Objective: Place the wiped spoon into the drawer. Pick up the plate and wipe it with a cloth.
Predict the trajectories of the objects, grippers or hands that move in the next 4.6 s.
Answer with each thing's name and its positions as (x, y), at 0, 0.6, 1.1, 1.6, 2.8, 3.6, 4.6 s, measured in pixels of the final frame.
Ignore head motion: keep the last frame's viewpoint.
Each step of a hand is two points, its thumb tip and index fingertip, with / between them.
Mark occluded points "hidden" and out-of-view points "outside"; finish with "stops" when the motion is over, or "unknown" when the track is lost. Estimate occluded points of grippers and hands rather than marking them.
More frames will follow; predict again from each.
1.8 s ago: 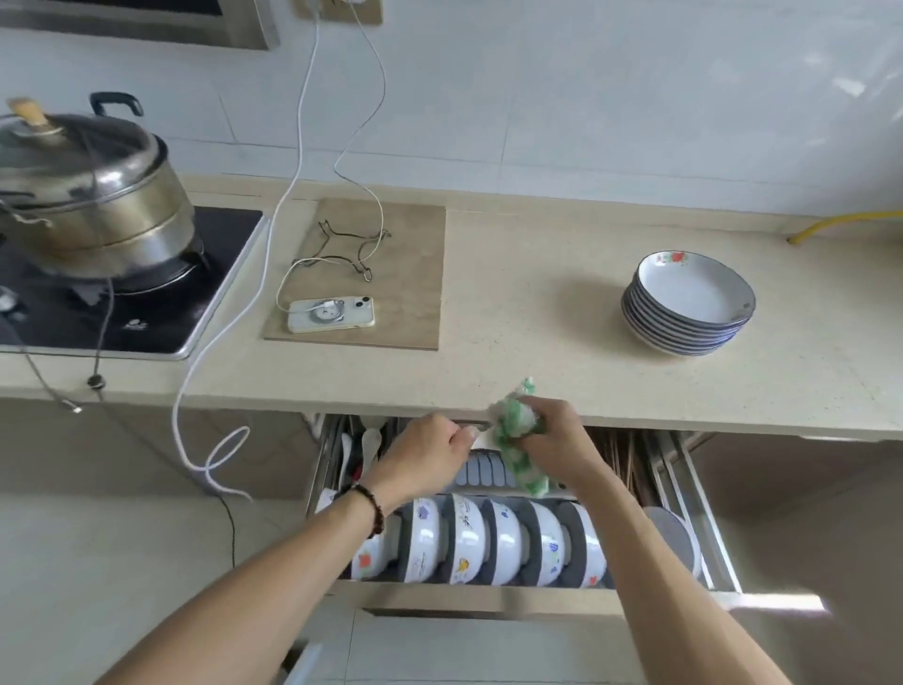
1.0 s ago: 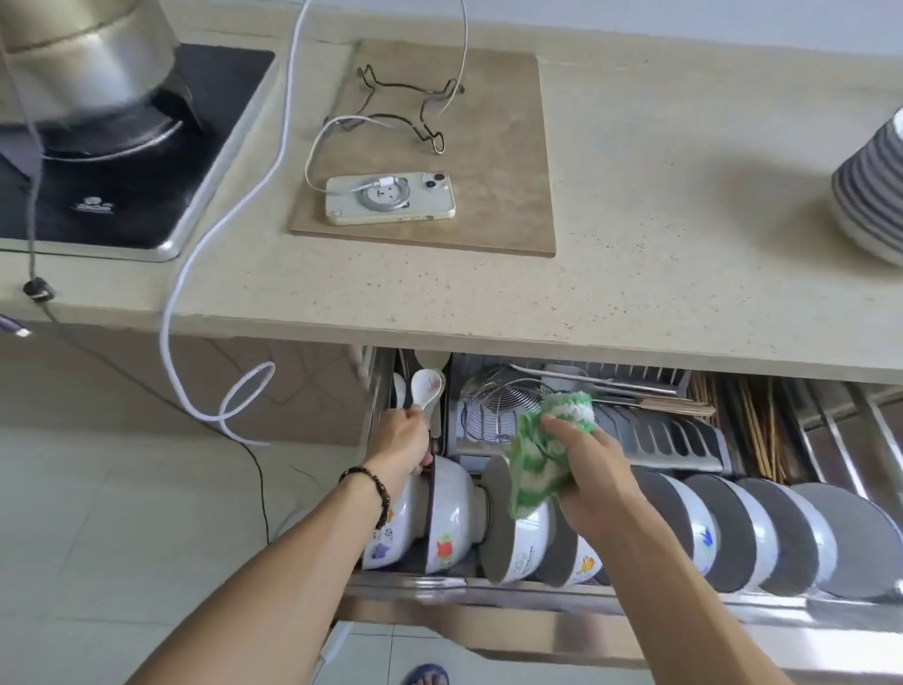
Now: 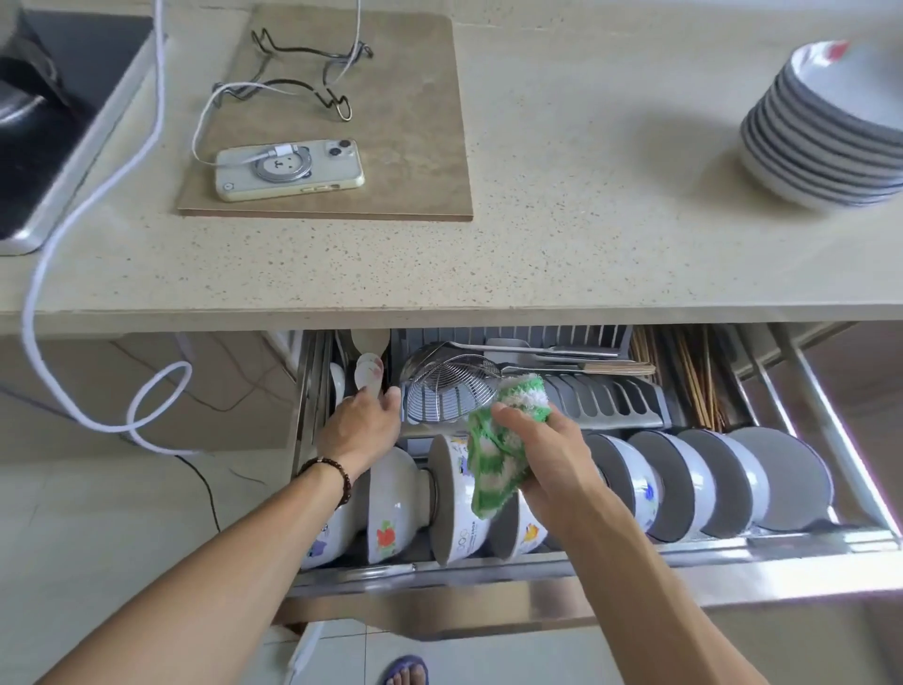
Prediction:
white ceramic spoon: (368, 374) (434, 457) (434, 457) hidden hidden hidden hidden
green and white striped cloth: (501, 443) outside (706, 518) (674, 425) (587, 483) (658, 603) outside
wide drawer with dish rack: (578, 487) (572, 470) (574, 411) (575, 360) stops
deep brown crockery drawer: hidden hidden hidden (615, 415) (546, 443) (578, 543) outside
left hand: (389, 385)/(378, 411) (607, 635)/(613, 597) (577, 498)/(579, 473) (577, 411)/(550, 384) (532, 462)/(529, 478) (625, 584)/(604, 587) outside
right hand: (487, 411)/(492, 410) (746, 612)/(737, 621) (689, 460)/(686, 473) (669, 387)/(670, 399) (589, 446)/(582, 464) (656, 563)/(647, 579) outside

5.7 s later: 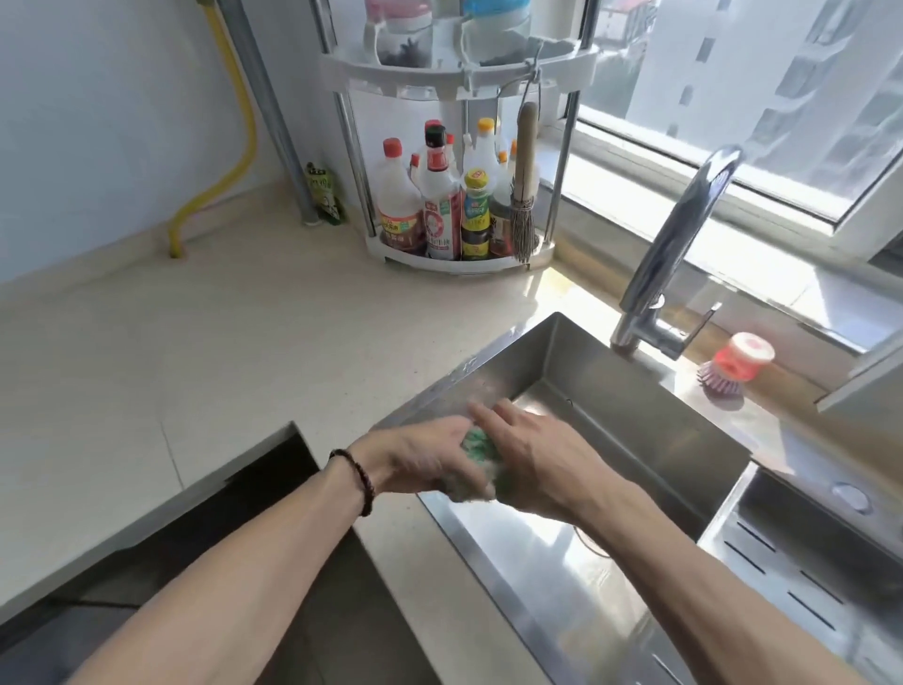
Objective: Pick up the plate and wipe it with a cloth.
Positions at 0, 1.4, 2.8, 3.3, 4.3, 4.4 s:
green and white striped cloth: (477, 455) (535, 438) (542, 404) (531, 408) (321, 369) (240, 372)
left hand: (495, 502)/(503, 474) (511, 435)/(516, 425) (528, 386)/(523, 387) (524, 399)/(516, 394) (297, 358)/(285, 368) (207, 349)/(194, 365)
right hand: (488, 479)/(470, 400) (545, 455)/(542, 452) (560, 413)/(560, 412) (556, 417)/(549, 414) (311, 312)/(311, 328) (230, 319)/(244, 341)

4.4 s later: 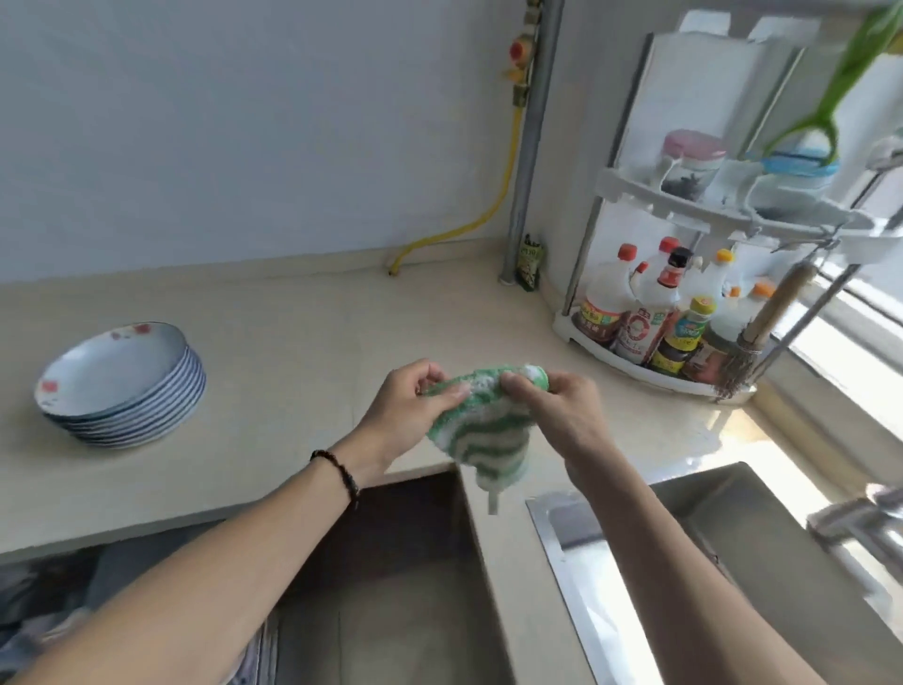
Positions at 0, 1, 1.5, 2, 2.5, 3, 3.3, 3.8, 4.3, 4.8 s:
green and white striped cloth: (487, 421) (210, 374) (208, 382) (221, 369) (410, 440) (701, 675) outside (737, 558) (711, 525) (726, 546)
white plate with red flowers: (111, 370) (98, 357) (106, 357) (116, 316) (335, 358) (647, 529) (715, 582) (751, 617) (758, 612) (801, 623)
left hand: (465, 390)/(452, 400) (56, 395)/(29, 403) (64, 399)/(52, 396) (78, 327)/(44, 325) (296, 337)/(311, 338) (602, 439)/(589, 440) (668, 492)/(651, 469) (662, 478)/(683, 497) (694, 466)/(697, 481) (739, 476)/(741, 496)
right hand: (500, 376)/(501, 397) (172, 335)/(191, 342) (187, 345)/(186, 352) (221, 324)/(213, 328) (429, 390)/(422, 389) (708, 579)/(695, 618) (775, 676)/(792, 658) (693, 538)/(684, 481) (674, 524)/(695, 473) (702, 525)/(763, 490)

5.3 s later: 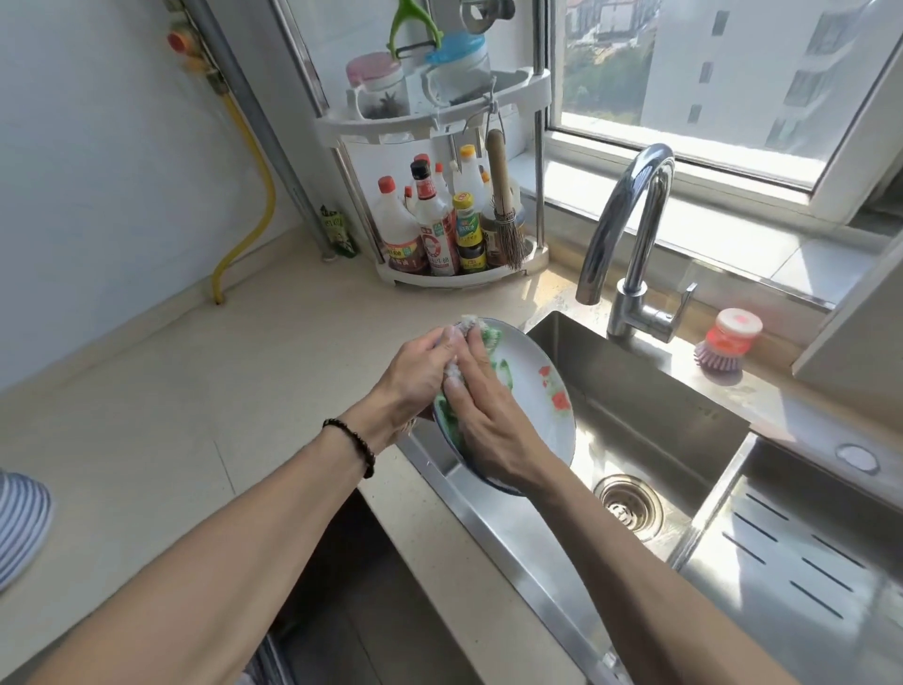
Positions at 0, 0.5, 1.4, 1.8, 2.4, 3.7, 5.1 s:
green and white striped cloth: (473, 374) (470, 349) (501, 391) (466, 378) (464, 377) (463, 365) (473, 360)
white plate with red flowers: (502, 404) (504, 381) (475, 355) (478, 355) (475, 347) (460, 343) (439, 347)
left hand: (462, 330)/(482, 334) (466, 304)/(490, 316) (414, 297)/(432, 308) (410, 301)/(437, 320) (410, 306)/(401, 288) (418, 345)/(396, 320) (362, 313)/(360, 290)
right hand: (450, 378)/(457, 328) (456, 351)/(464, 308) (526, 432)/(482, 364) (483, 448)/(440, 378) (449, 429)/(440, 358) (455, 408)/(438, 385) (436, 438)/(451, 363)

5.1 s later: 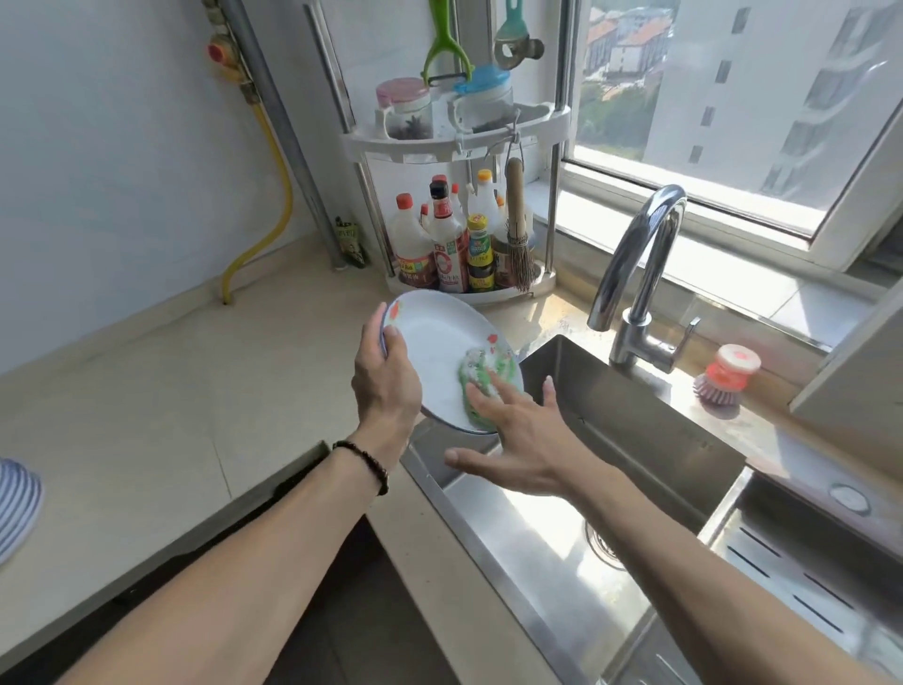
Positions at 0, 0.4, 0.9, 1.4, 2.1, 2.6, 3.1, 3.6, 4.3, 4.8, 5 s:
green and white striped cloth: (485, 376) (461, 388) (506, 394) (502, 373) (497, 395) (503, 361) (480, 350) (506, 379) (516, 380) (539, 414) (514, 366)
white plate with red flowers: (451, 362) (452, 362) (456, 392) (464, 402) (472, 395) (472, 442) (463, 449) (462, 429) (471, 415) (467, 435) (470, 428)
left hand: (380, 323)/(379, 301) (383, 320)/(388, 301) (396, 342)/(406, 326) (407, 345)/(425, 338) (435, 440)/(450, 415) (499, 425)/(492, 395) (494, 422)/(494, 390) (491, 416)/(478, 382) (502, 416)/(492, 370) (496, 439)/(500, 391) (495, 431)/(502, 384)
right hand: (446, 450)/(461, 378) (471, 413)/(442, 400) (495, 427)/(484, 402) (501, 401)/(487, 375) (508, 429)/(496, 397) (505, 368)/(490, 331) (481, 372)/(467, 330) (510, 359)/(514, 330) (511, 322)/(500, 321) (499, 324)/(525, 367) (496, 332)/(511, 306)

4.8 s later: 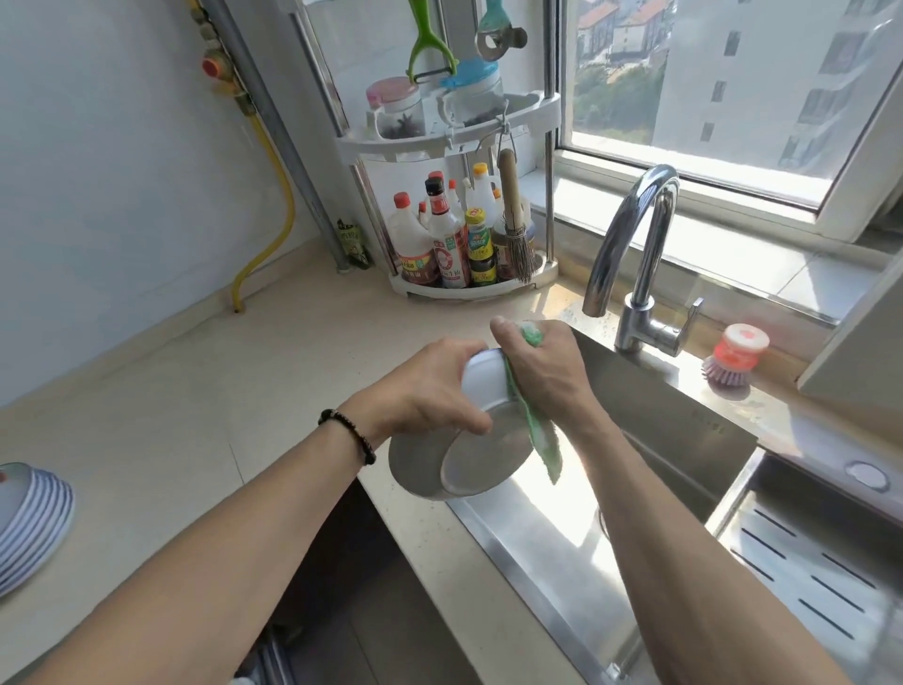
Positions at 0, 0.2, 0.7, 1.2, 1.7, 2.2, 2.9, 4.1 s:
green and white striped cloth: (536, 403) (510, 356) (488, 374) (536, 400) (491, 360) (513, 391) (523, 383) (533, 394)
white plate with red flowers: (466, 427) (468, 419) (458, 413) (470, 382) (455, 419) (463, 396) (466, 424) (464, 439)
left hand: (493, 429)/(496, 381) (492, 421)/(497, 375) (499, 405)/(483, 361) (478, 400)/(470, 344) (494, 415)/(501, 362) (484, 399)/(479, 347) (491, 425)/(497, 376) (495, 431)/(507, 380)
right hand: (492, 315)/(520, 357) (489, 323)/(505, 297) (504, 314)/(493, 303) (536, 313)/(511, 336) (482, 325)/(477, 316) (524, 309)/(506, 310) (495, 313)/(496, 335) (499, 324)/(508, 354)

